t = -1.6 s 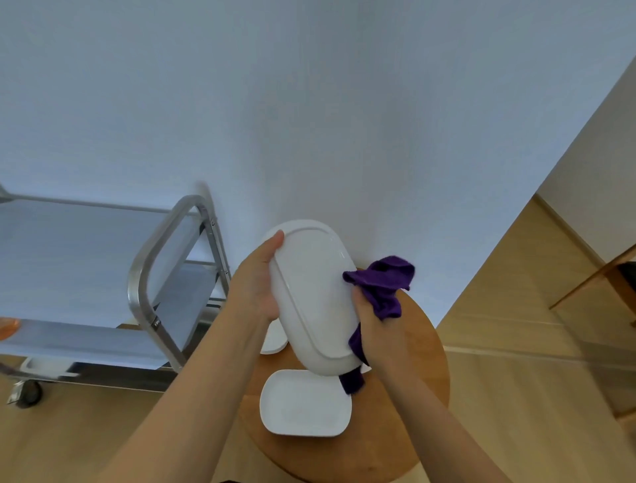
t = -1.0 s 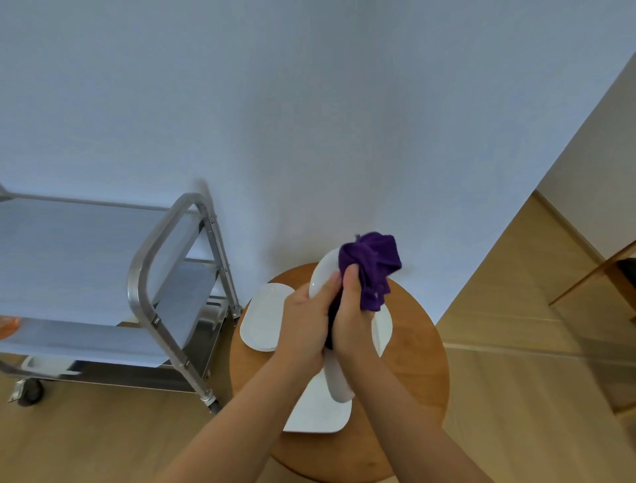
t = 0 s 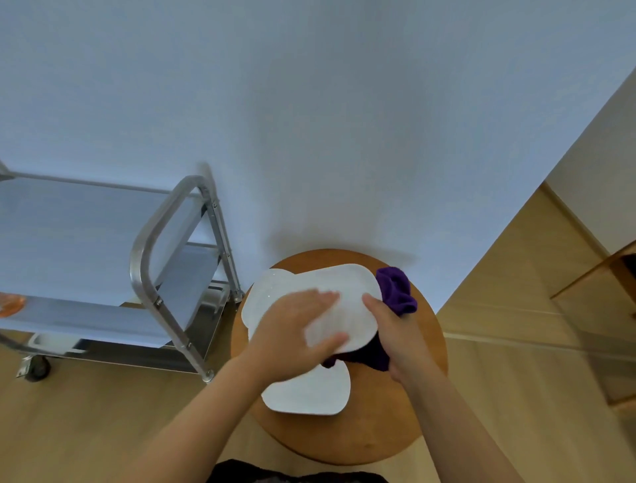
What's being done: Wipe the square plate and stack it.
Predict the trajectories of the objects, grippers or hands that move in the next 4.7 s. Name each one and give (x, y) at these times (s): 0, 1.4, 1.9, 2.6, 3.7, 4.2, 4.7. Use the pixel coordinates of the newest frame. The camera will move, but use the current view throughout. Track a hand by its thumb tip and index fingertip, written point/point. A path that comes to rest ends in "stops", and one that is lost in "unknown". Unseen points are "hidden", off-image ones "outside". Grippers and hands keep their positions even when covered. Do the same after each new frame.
purple cloth: (392, 299) (366, 372) (325, 346) (301, 331) (382, 277) (380, 271) (341, 255)
white rounded rectangular plate: (328, 309) (307, 377) (302, 389) stops
white rounded rectangular plate: (262, 296) (262, 296) (262, 296) (253, 250) (314, 291) (312, 316) (323, 321)
left hand: (343, 327)/(338, 286) (266, 367)/(262, 373) (248, 327)/(247, 340) (250, 327)/(245, 333) (272, 278)/(276, 291) (291, 282)/(305, 287) (306, 262)/(321, 259)
right hand: (362, 294)/(367, 293) (369, 363)/(372, 366) (329, 327)/(329, 328) (307, 310)/(307, 312) (369, 273)/(359, 271) (366, 267)/(366, 268) (306, 270)/(306, 240)

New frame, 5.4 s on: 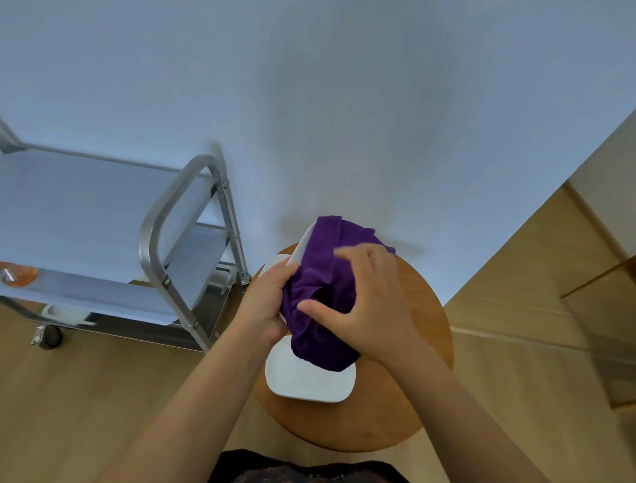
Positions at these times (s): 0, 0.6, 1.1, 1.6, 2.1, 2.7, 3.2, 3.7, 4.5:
purple cloth: (326, 284) (339, 276) (364, 300) (368, 336) (409, 273) (392, 278) (372, 295) (372, 324) (333, 272)
white rounded rectangular plate: (313, 279) (313, 280) (308, 301) (316, 298) (337, 291) (358, 274) (332, 312) (329, 279) (320, 255)
left hand: (304, 263)/(315, 269) (300, 264)/(306, 267) (287, 255)/(304, 274) (306, 258)/(309, 220) (309, 244)/(294, 251) (308, 259)/(313, 263) (322, 240)/(337, 253) (311, 211)/(317, 224) (281, 209)/(302, 233)
right hand: (299, 292)/(330, 251) (328, 344)/(322, 313) (369, 321)/(370, 300) (353, 333)/(347, 305) (393, 287)/(387, 259) (378, 267)/(384, 256) (361, 282)/(350, 274) (383, 298)/(374, 298) (302, 285)/(330, 234)

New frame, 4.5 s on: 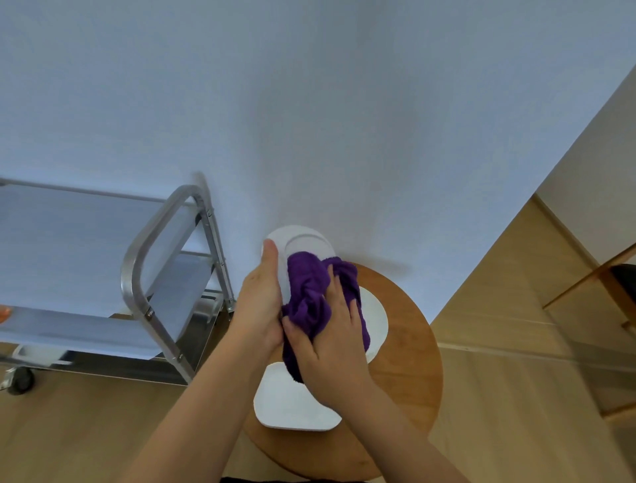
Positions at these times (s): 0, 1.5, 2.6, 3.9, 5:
purple cloth: (313, 296) (360, 395) (295, 348) (385, 327) (390, 291)
white rounded rectangular plate: (303, 279) (301, 396) stops
white rounded rectangular plate: (244, 335) (244, 335) (249, 260) (302, 286) (317, 316)
left hand: (262, 237)/(284, 259) (265, 385)/(266, 388) (252, 334)/(244, 348) (285, 311)/(287, 311) (296, 271)/(316, 269)
right hand: (283, 311)/(310, 260) (359, 369)/(364, 387) (299, 322)/(300, 329) (377, 310)/(375, 305) (340, 257)/(374, 243)

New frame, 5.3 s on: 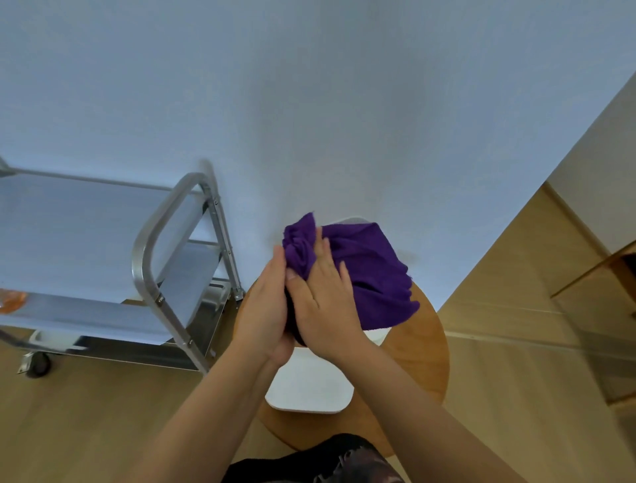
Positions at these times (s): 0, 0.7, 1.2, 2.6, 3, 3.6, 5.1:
purple cloth: (358, 274) (354, 276) (357, 283) (423, 245) (318, 241) (318, 251) (379, 277)
white rounded rectangular plate: (338, 279) (313, 269) (305, 263) (329, 279) (308, 292) (323, 262) (327, 284)
left hand: (284, 251)/(306, 244) (271, 244)/(307, 266) (279, 266)/(259, 258) (272, 238)/(307, 249) (294, 229)/(319, 237) (273, 236)/(304, 243) (338, 333)/(337, 290)
right hand: (288, 265)/(295, 224) (275, 350)/(282, 299) (337, 314)/(333, 282) (434, 220)/(402, 215) (303, 244)/(314, 207) (298, 255)/(330, 233) (340, 288)/(341, 279)

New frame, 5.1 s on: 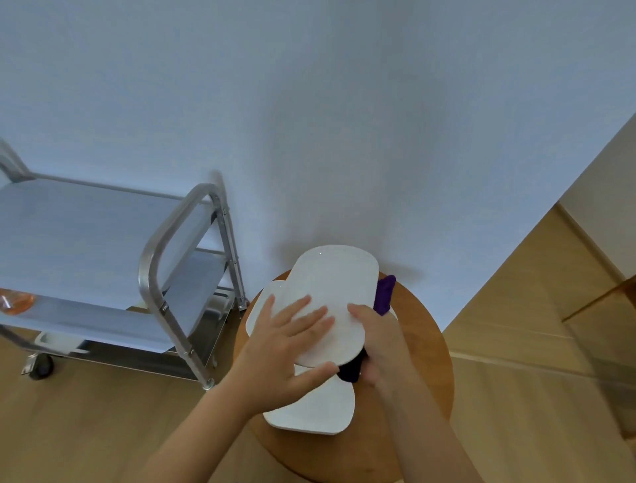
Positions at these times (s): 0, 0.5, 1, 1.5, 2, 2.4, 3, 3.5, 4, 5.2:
purple cloth: (383, 297) (373, 333) (324, 301) (319, 407) (366, 392) (352, 377) (317, 355) (321, 362) (347, 357) (311, 292)
white rounded rectangular plate: (328, 304) (311, 295) (318, 316) (290, 385) (308, 399) (312, 401) (305, 403) stops
white rounded rectangular plate: (261, 307) (261, 307) (261, 307) (261, 307) (261, 307) (261, 307) (275, 302) (272, 302) (284, 300) (319, 338)
left hand: (338, 354)/(338, 309) (261, 298)/(269, 292) (276, 290)/(298, 308) (253, 350)/(266, 364) (282, 363)/(277, 378) (283, 388)/(269, 366) (261, 331)/(253, 344) (253, 329)/(251, 332) (252, 327)/(260, 320) (273, 279)/(302, 288)
right hand: (343, 306)/(344, 297) (408, 278)/(382, 294) (328, 313)/(325, 290) (334, 410)/(326, 417) (371, 395)/(363, 393) (356, 378)/(349, 379) (321, 349)/(312, 347) (326, 359)/(319, 354) (360, 330)/(354, 330) (308, 316)/(312, 263)

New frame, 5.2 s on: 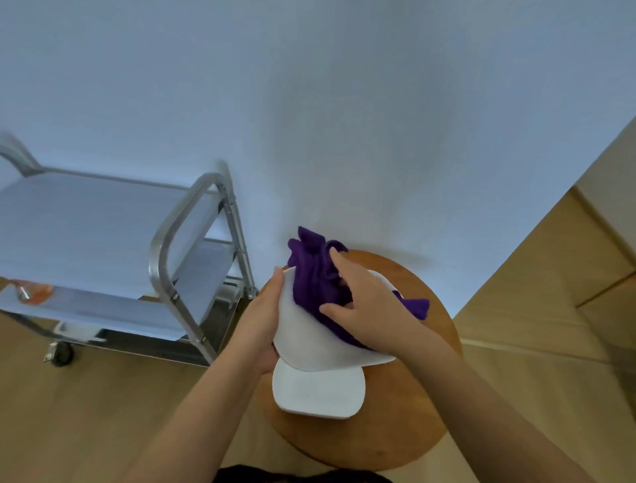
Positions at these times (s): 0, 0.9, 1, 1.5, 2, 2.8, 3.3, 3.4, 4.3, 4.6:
purple cloth: (320, 279) (394, 330) (390, 324) (372, 323) (377, 330) (375, 336) (354, 249) (337, 277) (393, 338) (404, 286)
white rounded rectangular plate: (328, 324) (323, 325) (321, 318) (334, 299) (354, 288) (310, 280) (331, 285) (330, 272) (323, 286) (318, 276)
left hand: (281, 266)/(310, 275) (270, 273)/(298, 286) (267, 270)/(293, 279) (276, 270)/(292, 273) (297, 276)/(307, 282) (276, 237)/(292, 249) (296, 227)/(326, 245) (282, 225)/(314, 247) (291, 294)/(290, 267) (281, 272)/(288, 250)
right hand: (317, 302)/(320, 249) (342, 295)/(356, 286) (351, 287)/(364, 281) (380, 288)/(389, 288) (370, 297)/(379, 291) (367, 298)/(378, 300) (309, 270)/(318, 228) (286, 303)/(285, 253) (389, 286)/(387, 278) (394, 260)/(402, 223)

